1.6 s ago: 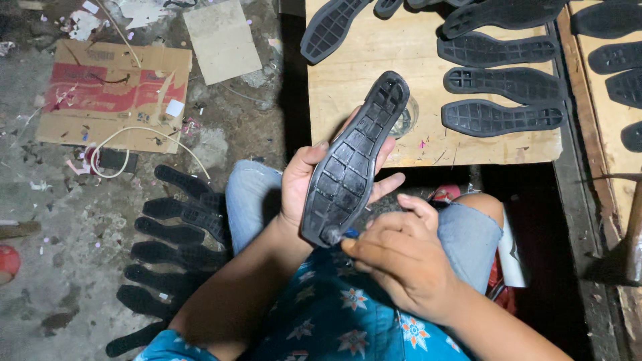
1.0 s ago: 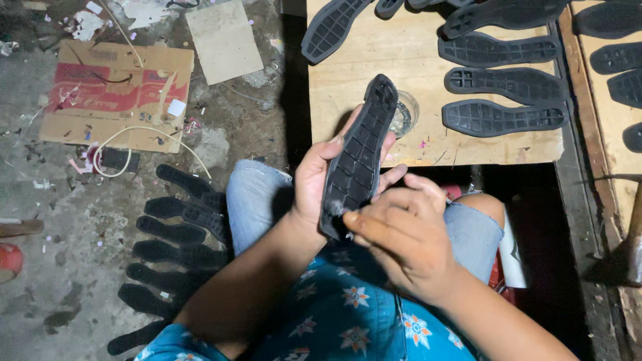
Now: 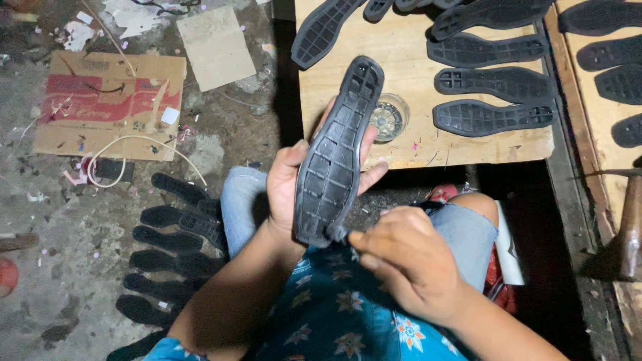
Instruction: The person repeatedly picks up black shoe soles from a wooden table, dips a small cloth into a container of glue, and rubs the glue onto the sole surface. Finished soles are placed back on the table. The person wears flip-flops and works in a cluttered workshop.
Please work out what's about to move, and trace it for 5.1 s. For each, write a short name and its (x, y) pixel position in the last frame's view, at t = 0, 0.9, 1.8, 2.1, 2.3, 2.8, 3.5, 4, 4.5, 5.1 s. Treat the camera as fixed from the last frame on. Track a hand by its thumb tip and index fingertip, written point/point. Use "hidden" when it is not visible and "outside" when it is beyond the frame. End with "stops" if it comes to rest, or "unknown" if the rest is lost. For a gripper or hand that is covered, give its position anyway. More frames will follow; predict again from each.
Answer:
black rubber shoe sole: (337, 152) (376, 175) (498, 146) (492, 142) stops
black rubber shoe sole: (326, 23) (326, 23) (326, 23) (326, 23) (326, 23) (330, 15) (272, 227) (292, 209) (333, 216) (337, 213)
small cloth glue swab: (338, 234) (431, 206) (437, 215) (433, 213) (440, 212) (422, 200) (386, 114) (400, 113) (366, 145) (375, 147)
left hand: (303, 147)/(339, 97) (369, 181)/(386, 147) (452, 151)/(468, 122) (454, 123)/(466, 95) (343, 46)/(334, 4) (313, 57)/(301, 20) (239, 212)/(274, 193) (278, 202)/(315, 203) (329, 225)/(347, 180) (335, 232)/(339, 173)
right hand: (366, 258)/(355, 238) (450, 208)/(439, 203) (455, 213)/(441, 209) (454, 211)/(441, 208) (458, 211)/(442, 206) (438, 198)/(426, 193) (394, 121)/(393, 111) (411, 117)/(411, 107) (397, 161)/(387, 145) (404, 161)/(398, 146)

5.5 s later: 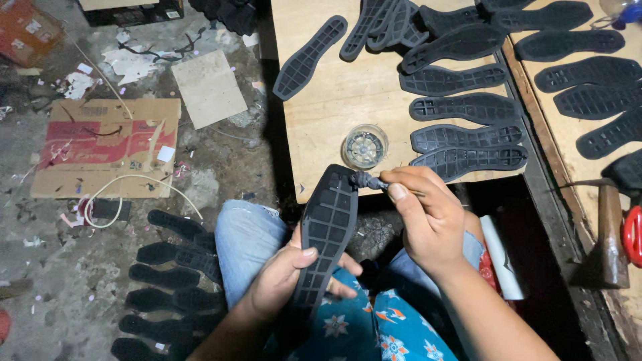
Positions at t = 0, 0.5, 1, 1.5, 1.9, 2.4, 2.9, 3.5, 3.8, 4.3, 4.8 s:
black rubber shoe sole: (323, 241) (326, 239) (319, 239) (319, 197) (323, 184) (333, 169) (343, 183) (349, 201) (346, 214) (351, 237) (350, 243)
small cloth glue swab: (366, 182) (363, 207) (363, 247) (338, 257) (340, 256) (339, 252) (333, 236) (354, 238) (348, 239) (361, 221) (357, 227)
left hand: (312, 247)/(336, 215) (311, 245)/(334, 220) (286, 261)/(330, 233) (310, 207)/(334, 183) (316, 181)/(336, 148) (327, 162)/(345, 134) (340, 172)/(352, 144) (305, 179)/(375, 166) (296, 175)/(371, 162) (302, 198)/(375, 191) (298, 215)/(372, 204)
right hand: (396, 189)/(388, 179) (387, 216)/(377, 204) (391, 253)/(378, 244) (367, 257)/(358, 243) (369, 262)/(360, 247) (369, 266)/(363, 251) (354, 267)/(350, 246) (383, 261)/(380, 243) (366, 277)/(356, 256) (388, 257)/(375, 237) (389, 248)/(380, 231)

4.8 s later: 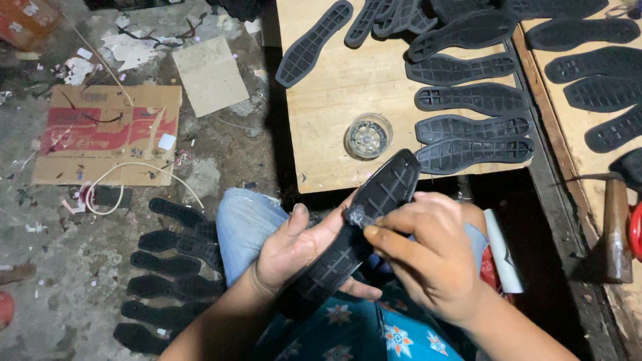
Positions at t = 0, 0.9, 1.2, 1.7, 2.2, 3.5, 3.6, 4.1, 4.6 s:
black rubber shoe sole: (351, 233) (338, 233) (336, 241) (347, 194) (352, 188) (318, 164) (329, 173) (338, 229) (336, 254)
small cloth glue swab: (358, 218) (353, 240) (378, 204) (349, 225) (331, 255) (343, 256) (359, 224) (403, 199) (451, 165)
left hand: (298, 204)/(373, 194) (285, 215)/(354, 191) (283, 220)/(358, 197) (293, 165)/(355, 146) (297, 154)/(361, 134) (270, 148)/(316, 118) (279, 157)/(329, 130) (282, 207)/(346, 174) (282, 238)/(353, 198)
right hand: (391, 239)/(382, 221) (383, 254)/(378, 237) (411, 227)/(407, 209) (360, 257)/(356, 241) (358, 277)/(351, 262) (376, 264)/(370, 250) (386, 246)/(380, 233) (439, 201)/(429, 187) (475, 174)/(461, 163)

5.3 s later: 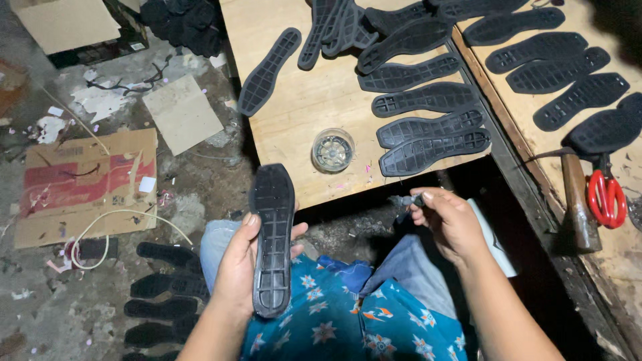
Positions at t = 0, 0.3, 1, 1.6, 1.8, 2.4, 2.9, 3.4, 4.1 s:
black rubber shoe sole: (273, 239) (289, 197) (400, 75) (442, 106) (426, 102) stops
black rubber shoe sole: (268, 72) (268, 72) (268, 72) (268, 72) (268, 72) (253, 64) (232, 281) (250, 294) (280, 273)
small cloth glue swab: (405, 202) (415, 218) (427, 218) (421, 221) (421, 222) (421, 210) (366, 176) (339, 153) (349, 153)
left hand: (257, 217)/(278, 200) (290, 195)/(297, 171) (360, 93)/(375, 73) (415, 103)/(430, 91) (367, 70)/(379, 48) (237, 78)/(223, 69) (190, 220)/(222, 200) (204, 261)/(248, 244) (276, 271)/(287, 223)
right hand: (428, 197)/(415, 193) (442, 215)/(429, 212) (450, 217)/(434, 213) (436, 223)/(429, 220) (432, 224)/(427, 217) (440, 206)/(426, 203) (389, 176)/(380, 173) (347, 151)/(345, 144) (361, 159)/(357, 150)

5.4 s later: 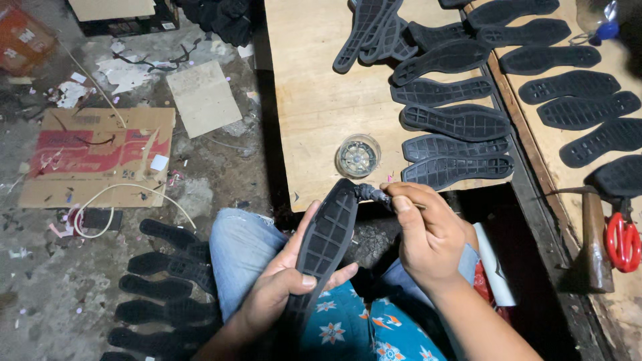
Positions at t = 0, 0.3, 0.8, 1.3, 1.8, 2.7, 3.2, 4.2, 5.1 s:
black rubber shoe sole: (319, 256) (309, 251) (308, 250) (319, 218) (321, 191) (343, 193) (343, 192) (337, 234) (335, 245)
small cloth glue swab: (372, 194) (357, 226) (354, 232) (362, 207) (327, 267) (323, 271) (320, 275) (328, 259) (330, 260)
left hand: (306, 282)/(320, 206) (294, 273)/(311, 197) (296, 251)/(330, 190) (309, 209)/(329, 177) (317, 177)/(336, 135) (343, 177)/(357, 147) (343, 179)/(354, 144) (289, 189)/(358, 177) (286, 205)/(357, 196)
right hand: (401, 199)/(394, 190) (386, 226)/(379, 219) (383, 237)/(376, 230) (386, 223)/(378, 214) (361, 279)/(351, 268) (356, 297)/(347, 283) (352, 304)/(343, 288) (358, 272)/(353, 259) (363, 279)/(343, 259)

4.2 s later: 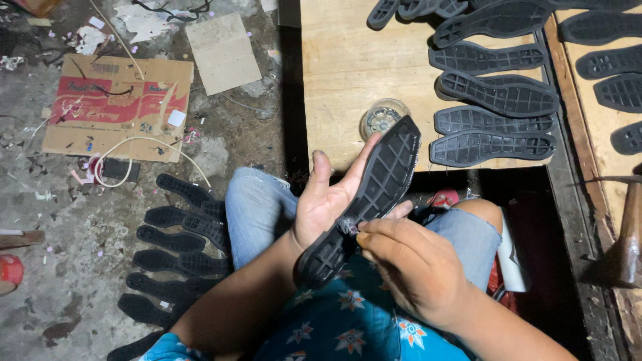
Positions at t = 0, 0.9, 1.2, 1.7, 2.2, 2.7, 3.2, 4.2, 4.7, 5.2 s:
black rubber shoe sole: (361, 201) (356, 213) (357, 220) (352, 229) (348, 226) (352, 205) (359, 158) (344, 150) (341, 146) (358, 186)
small cloth glue swab: (348, 227) (349, 228) (357, 219) (408, 161) (388, 193) (345, 239) (367, 199) (336, 247) (366, 224) (359, 241)
left hand: (312, 149)/(388, 143) (307, 167)/(382, 164) (309, 173)/(384, 173) (307, 181)/(385, 175) (306, 182)/(373, 170) (303, 162)/(366, 152) (340, 119)/(380, 106) (322, 111)/(350, 102) (314, 106)/(356, 88) (338, 150)/(379, 146)
right hand: (378, 242)/(375, 229) (382, 250)/(365, 228) (384, 242)/(373, 218) (404, 197)/(403, 183) (413, 208)/(410, 197) (366, 248)/(361, 231) (377, 249)/(368, 230) (352, 281)/(348, 263) (383, 254)/(379, 239) (395, 253)/(389, 240)

